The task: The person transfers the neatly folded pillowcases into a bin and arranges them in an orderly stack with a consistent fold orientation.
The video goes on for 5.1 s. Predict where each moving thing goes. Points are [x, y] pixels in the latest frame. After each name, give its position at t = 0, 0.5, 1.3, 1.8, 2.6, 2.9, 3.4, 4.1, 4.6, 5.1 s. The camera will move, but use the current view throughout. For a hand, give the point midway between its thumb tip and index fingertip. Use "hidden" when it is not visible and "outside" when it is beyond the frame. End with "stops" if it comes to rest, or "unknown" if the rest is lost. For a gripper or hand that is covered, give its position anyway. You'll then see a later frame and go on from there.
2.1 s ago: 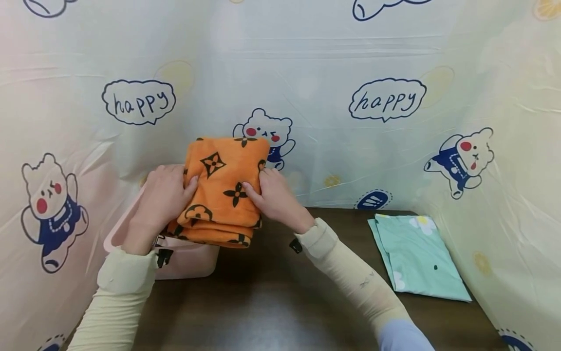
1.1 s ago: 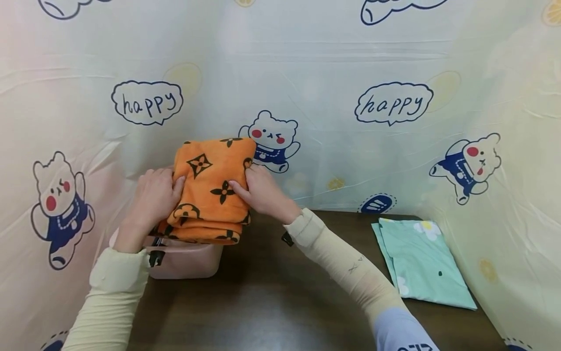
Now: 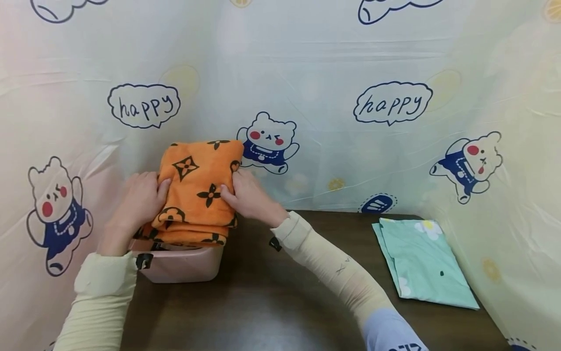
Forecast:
orange patterned pillowcase: [195, 193] [192, 193] [184, 196] [181, 198] [181, 204] [182, 206] [181, 210] [184, 223] stops
left hand: [156, 184] [151, 181] [140, 187] [137, 187] [142, 196] [144, 196] [144, 203] [161, 200] [217, 220] [282, 254]
right hand: [217, 184] [214, 186] [205, 190] [203, 191] [202, 203] [203, 206] [201, 206] [220, 204] [252, 231] [294, 245]

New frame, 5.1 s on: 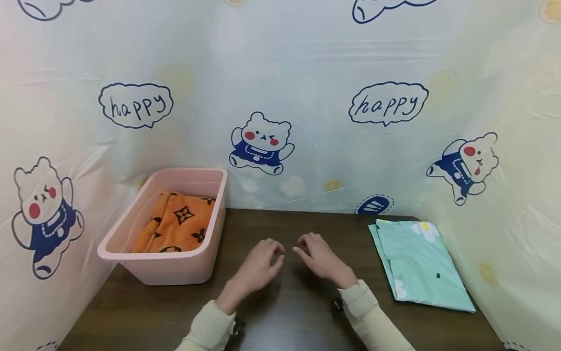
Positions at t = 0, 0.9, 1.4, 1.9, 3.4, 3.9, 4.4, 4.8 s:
mint green flower pillowcase: [421, 263] [421, 263] [421, 263] [416, 262] [403, 277] [396, 277] [390, 273] [383, 271]
left hand: [276, 256] [353, 285] [368, 283] [381, 284] [366, 280] [358, 276] [351, 272] [345, 269]
right hand: [289, 247] [393, 256] [438, 269] [435, 275] [414, 269] [410, 273] [405, 269] [398, 266]

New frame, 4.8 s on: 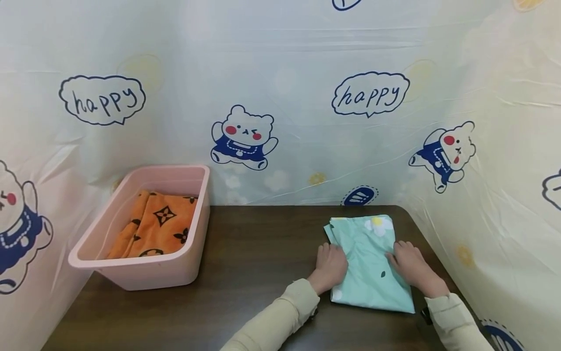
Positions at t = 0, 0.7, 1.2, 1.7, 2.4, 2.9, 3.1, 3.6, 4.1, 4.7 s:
mint green flower pillowcase: [368, 262] [357, 257] [351, 257] [342, 254] [329, 254] [321, 252] [317, 251] [307, 248] [299, 244] [291, 238]
left hand: [332, 262] [321, 257] [316, 253] [307, 250] [295, 248] [286, 245] [282, 244] [274, 240] [265, 235] [257, 230]
right hand: [383, 256] [374, 251] [368, 251] [359, 248] [347, 247] [338, 245] [335, 243] [326, 238] [318, 234] [312, 229]

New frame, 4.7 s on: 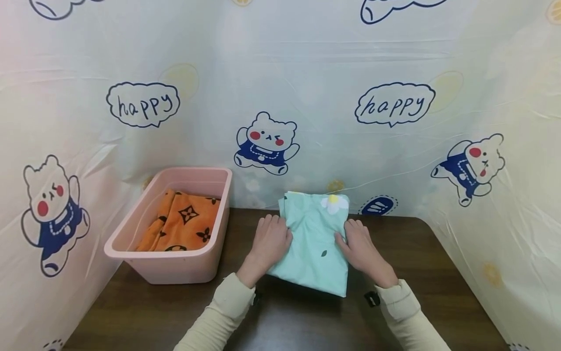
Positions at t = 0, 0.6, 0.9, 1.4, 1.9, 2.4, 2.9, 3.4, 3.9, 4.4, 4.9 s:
mint green flower pillowcase: [311, 242] [306, 237] [304, 236] [297, 233] [290, 231] [283, 227] [275, 223] [269, 217] [262, 213] [256, 210] [245, 206]
left hand: [277, 232] [271, 225] [267, 224] [262, 222] [253, 219] [245, 215] [238, 209] [231, 204] [224, 199] [218, 196] [205, 192]
right hand: [331, 235] [326, 229] [323, 228] [317, 225] [311, 222] [303, 217] [294, 213] [289, 207] [281, 201] [275, 197] [267, 198]

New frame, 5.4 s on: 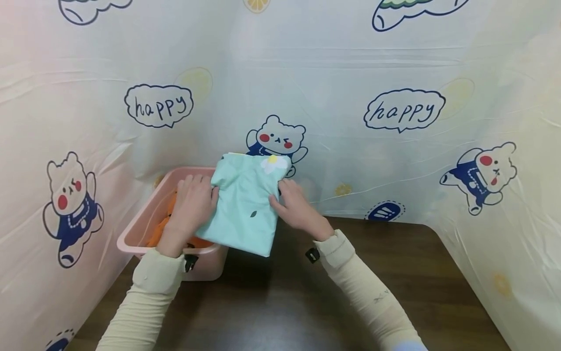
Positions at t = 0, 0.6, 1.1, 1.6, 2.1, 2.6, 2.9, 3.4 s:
mint green flower pillowcase: [244, 203] [233, 205] [224, 206] [217, 205] [209, 204] [197, 201] [192, 200] [187, 197]
left hand: [204, 190] [192, 193] [183, 195] [178, 192] [169, 189] [155, 185] [148, 185] [139, 184]
right hand: [263, 195] [253, 195] [243, 194] [238, 194] [230, 193] [221, 192] [216, 192] [210, 188]

